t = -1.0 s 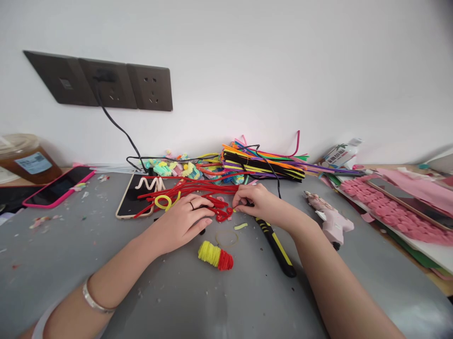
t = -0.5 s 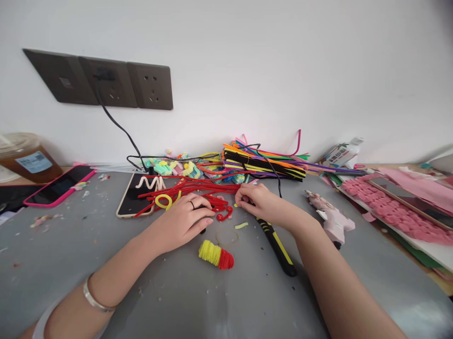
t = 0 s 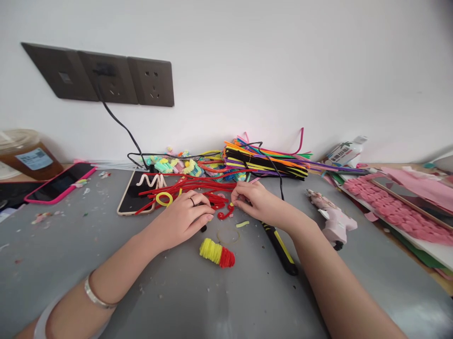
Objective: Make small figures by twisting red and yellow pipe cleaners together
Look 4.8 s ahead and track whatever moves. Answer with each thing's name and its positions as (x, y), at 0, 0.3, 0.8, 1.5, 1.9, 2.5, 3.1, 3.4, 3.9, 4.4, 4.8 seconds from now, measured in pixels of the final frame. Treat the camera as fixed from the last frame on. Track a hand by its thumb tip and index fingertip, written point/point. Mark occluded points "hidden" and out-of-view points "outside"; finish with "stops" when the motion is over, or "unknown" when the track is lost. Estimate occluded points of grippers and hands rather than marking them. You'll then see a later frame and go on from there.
left hand: (210, 215)/(217, 216) (210, 215)/(216, 216) (211, 215)/(216, 216) (210, 215)/(217, 217) (211, 216)/(216, 217) (210, 216)/(216, 215) (207, 215)/(208, 218) (209, 217)/(209, 221) (211, 218)/(209, 221) (207, 216)/(208, 220) (206, 212)/(208, 216)
right hand: (235, 200)/(236, 206) (234, 201)/(235, 208) (234, 202)/(235, 209) (232, 201)/(234, 205) (233, 201)/(233, 206) (232, 202)/(233, 208) (236, 191)/(237, 198) (233, 191)/(234, 199) (226, 197)/(226, 203) (219, 217)/(219, 221) (216, 215)/(217, 221)

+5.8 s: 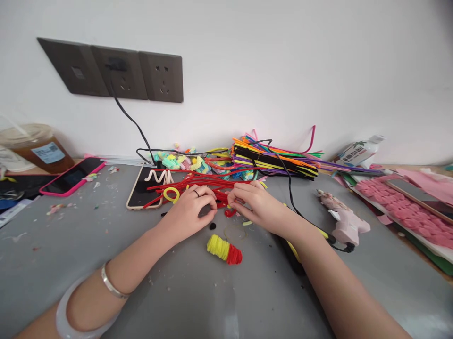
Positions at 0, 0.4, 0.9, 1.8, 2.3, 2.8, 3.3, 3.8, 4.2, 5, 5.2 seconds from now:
left hand: (213, 208)/(214, 213) (213, 209)/(214, 213) (213, 209)/(214, 213) (213, 209)/(214, 213) (213, 209)/(214, 213) (212, 209)/(214, 213) (212, 209)/(214, 213) (212, 208)/(214, 213) (213, 208)/(216, 213) (218, 208)/(217, 211) (234, 272)/(229, 236)
right hand: (232, 201)/(234, 210) (232, 206)/(232, 213) (230, 209)/(231, 215) (232, 203)/(233, 210) (229, 210)/(230, 216) (231, 208)/(232, 214) (231, 209)/(232, 216) (230, 205)/(232, 211) (242, 188)/(244, 199) (238, 188)/(240, 199) (245, 179)/(241, 193)

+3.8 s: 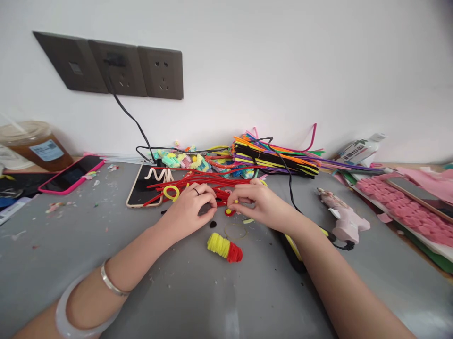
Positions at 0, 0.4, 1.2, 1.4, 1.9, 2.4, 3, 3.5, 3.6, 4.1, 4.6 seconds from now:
yellow and red pipe cleaner coil: (224, 248) (224, 248) (224, 248) (225, 248) (229, 235) (211, 208) (212, 212) stops
yellow pipe cleaner: (173, 193) (173, 193) (173, 193) (173, 193) (173, 193) (173, 193) (174, 173) (206, 165) (214, 194) (221, 183) (186, 152)
left hand: (213, 207)/(215, 212) (213, 206)/(216, 211) (218, 206)/(218, 209) (235, 269)/(230, 234) (230, 242)/(224, 226) (215, 206)/(202, 201) (179, 177)/(175, 182) (208, 184)/(199, 189) (204, 178)/(199, 190) (190, 164)/(193, 176) (173, 155)/(174, 168)
right hand: (231, 203)/(232, 210) (243, 186)/(244, 197) (238, 186)/(241, 197) (246, 177)/(241, 191) (255, 170)/(244, 185) (261, 166)/(245, 180) (257, 169)/(246, 181) (217, 171)/(214, 185) (226, 169)/(221, 182) (249, 160)/(245, 164) (262, 154)/(247, 160)

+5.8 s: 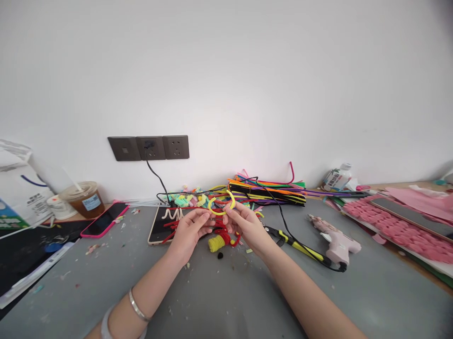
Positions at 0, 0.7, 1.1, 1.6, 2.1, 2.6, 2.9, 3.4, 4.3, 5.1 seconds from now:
yellow pipe cleaner: (222, 205) (224, 218) (222, 212) (229, 214) (230, 216) (227, 210) (229, 210) (230, 207) (229, 211) (227, 213)
left hand: (210, 213)/(209, 213) (217, 218)/(216, 229) (213, 217)/(213, 221) (215, 218)/(213, 221) (223, 228)/(220, 228) (220, 223)/(217, 225) (223, 227)/(219, 231) (218, 225)/(216, 217) (215, 223)/(214, 222) (222, 222)/(220, 232)
right hand: (226, 208)/(226, 213) (225, 208)/(227, 223) (224, 210)/(223, 218) (230, 204)/(223, 214) (233, 203)/(226, 213) (225, 212)/(226, 217) (224, 213)/(227, 218) (227, 209)/(228, 214) (224, 214)/(225, 218) (221, 219)/(223, 222)

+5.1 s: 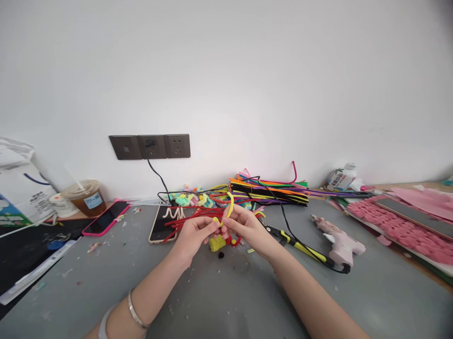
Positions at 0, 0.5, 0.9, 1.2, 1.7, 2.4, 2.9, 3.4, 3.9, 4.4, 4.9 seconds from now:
yellow pipe cleaner: (228, 213) (230, 213) (228, 214) (227, 217) (231, 224) (237, 218) (240, 215) (232, 211) (232, 210) (231, 210) (230, 225)
left hand: (223, 222)/(221, 231) (219, 219)/(218, 226) (226, 229)/(220, 237) (228, 236)/(221, 246) (225, 248)/(220, 254) (228, 237)/(215, 242) (224, 224)/(220, 236) (224, 224)/(219, 232) (218, 218)/(211, 221) (217, 219)/(215, 221) (208, 210)/(206, 212)
right hand: (222, 218)/(224, 222) (223, 220)/(225, 221) (226, 220)/(226, 225) (225, 226)/(226, 228) (224, 243)/(223, 241) (225, 233)/(226, 232) (227, 223)/(228, 223) (224, 223)/(223, 222) (228, 214)/(227, 217) (228, 213)/(230, 216) (237, 201)/(232, 214)

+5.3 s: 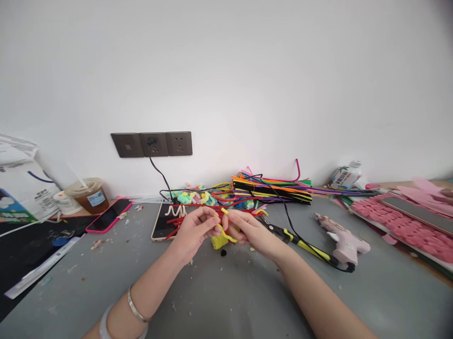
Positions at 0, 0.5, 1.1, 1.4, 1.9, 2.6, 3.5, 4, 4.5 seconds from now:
yellow pipe cleaner: (226, 232) (225, 236) (221, 212) (224, 212) (229, 212) (225, 211) (207, 199) (189, 187) (184, 186)
red pipe cleaner: hidden hidden hidden hidden hidden hidden hidden (212, 178) (231, 167)
left hand: (221, 217)/(216, 218) (223, 220)/(222, 218) (211, 208)/(207, 210) (214, 210)/(214, 211) (221, 216)/(218, 218) (217, 213)/(214, 216) (202, 205)/(198, 207) (185, 194)/(181, 196) (179, 191)/(175, 193)
right hand: (231, 211)/(229, 229) (225, 218)/(230, 237) (226, 216)/(228, 225) (228, 219)/(226, 216) (235, 206)/(236, 209) (236, 206)/(238, 209) (221, 195)/(218, 195) (219, 174)/(218, 172) (239, 156)/(237, 159)

